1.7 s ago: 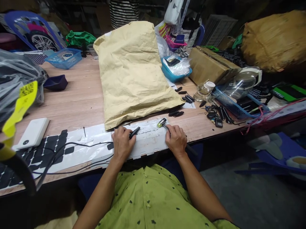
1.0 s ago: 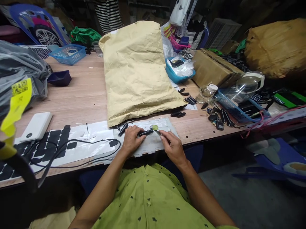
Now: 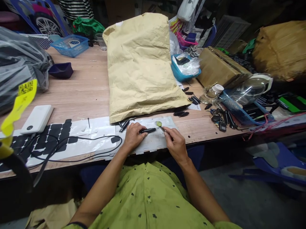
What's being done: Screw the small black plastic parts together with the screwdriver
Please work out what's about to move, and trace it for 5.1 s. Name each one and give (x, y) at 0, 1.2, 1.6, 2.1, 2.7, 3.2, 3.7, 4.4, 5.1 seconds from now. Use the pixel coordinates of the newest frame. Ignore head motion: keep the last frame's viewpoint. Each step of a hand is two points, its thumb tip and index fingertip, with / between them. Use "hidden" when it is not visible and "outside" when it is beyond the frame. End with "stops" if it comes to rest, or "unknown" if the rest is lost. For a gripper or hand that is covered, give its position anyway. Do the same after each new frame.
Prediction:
small mallet with yellow-green tip: (161, 127) (167, 122) (167, 123) (167, 123) (167, 122) (163, 126) (155, 132) (169, 122) (168, 123)
small black plastic part: (124, 126) (124, 126) (126, 124) (143, 129) (143, 137) (147, 133) (146, 133) (148, 131) (150, 160)
right hand: (166, 132)/(160, 128) (172, 128)/(168, 123) (172, 128)/(168, 123) (171, 128)/(168, 123) (171, 128)/(168, 123) (167, 133)/(161, 127) (161, 139)/(154, 133) (174, 128)/(170, 123) (172, 128)/(169, 123)

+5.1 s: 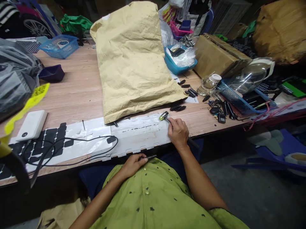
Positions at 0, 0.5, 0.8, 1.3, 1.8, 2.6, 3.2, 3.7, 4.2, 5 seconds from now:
small mallet with yellow-green tip: (166, 118) (165, 118) (165, 118) (165, 119) (165, 118) (152, 126) (165, 117) (164, 117) stops
small black plastic part: (115, 124) (115, 124) (114, 124) (118, 124) (142, 128) (143, 129) (143, 124) (157, 161) hidden hidden
left hand: (149, 159)/(147, 164) (145, 159)/(147, 161) (111, 125)/(113, 126) (119, 128)/(117, 128) (142, 130)/(142, 128) (143, 131)/(144, 128) (140, 124)/(141, 131) (152, 158)/(154, 159) (146, 161)/(149, 162) (128, 101)/(130, 98)
right hand: (171, 124)/(167, 118) (171, 123)/(166, 119) (170, 124)/(166, 119) (170, 124)/(166, 119) (170, 123)/(166, 118) (158, 131)/(152, 128) (170, 121)/(166, 118) stops

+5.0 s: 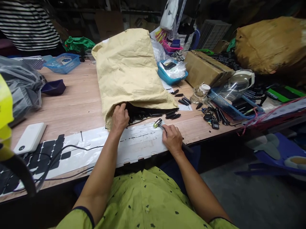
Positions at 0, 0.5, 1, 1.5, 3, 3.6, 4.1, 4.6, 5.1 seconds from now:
small mallet with yellow-green tip: (160, 125) (160, 126) (160, 125) (160, 125) (153, 137) (161, 128) stops
small black plastic part: hidden hidden (150, 123) (143, 135) (143, 137) (148, 141) hidden hidden hidden
left hand: (126, 111)/(128, 108) (136, 116)/(134, 110) (151, 126)/(152, 123) (142, 137)/(144, 134) (144, 138)/(146, 136) (148, 144)/(149, 143) (142, 158)/(142, 158) unknown
right hand: (165, 130)/(162, 126) (165, 130)/(162, 126) (165, 130)/(161, 126) (164, 130)/(161, 125) (158, 141)/(152, 137) (166, 132)/(162, 128) stops

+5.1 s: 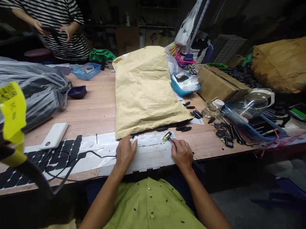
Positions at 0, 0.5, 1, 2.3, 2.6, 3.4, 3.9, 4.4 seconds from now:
small black plastic part: (133, 136) (139, 146) (149, 149) (151, 148) (158, 174) hidden hidden hidden
left hand: (136, 140)/(135, 138) (137, 148)/(136, 147) (147, 151)/(146, 149) (150, 151)/(149, 150) (155, 175)/(156, 175) unknown

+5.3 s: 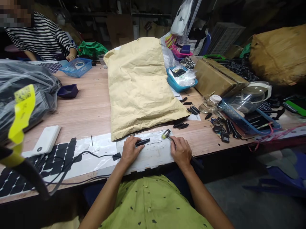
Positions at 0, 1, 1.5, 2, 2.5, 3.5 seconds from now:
small mallet with yellow-green tip: (168, 136) (169, 139) (169, 138) (150, 142) (153, 141) (175, 135)
right hand: (173, 141)/(170, 137) (174, 143)/(171, 139) (174, 143)/(171, 139) (155, 147)/(149, 142) (158, 145)/(152, 141) (179, 139)/(176, 135)

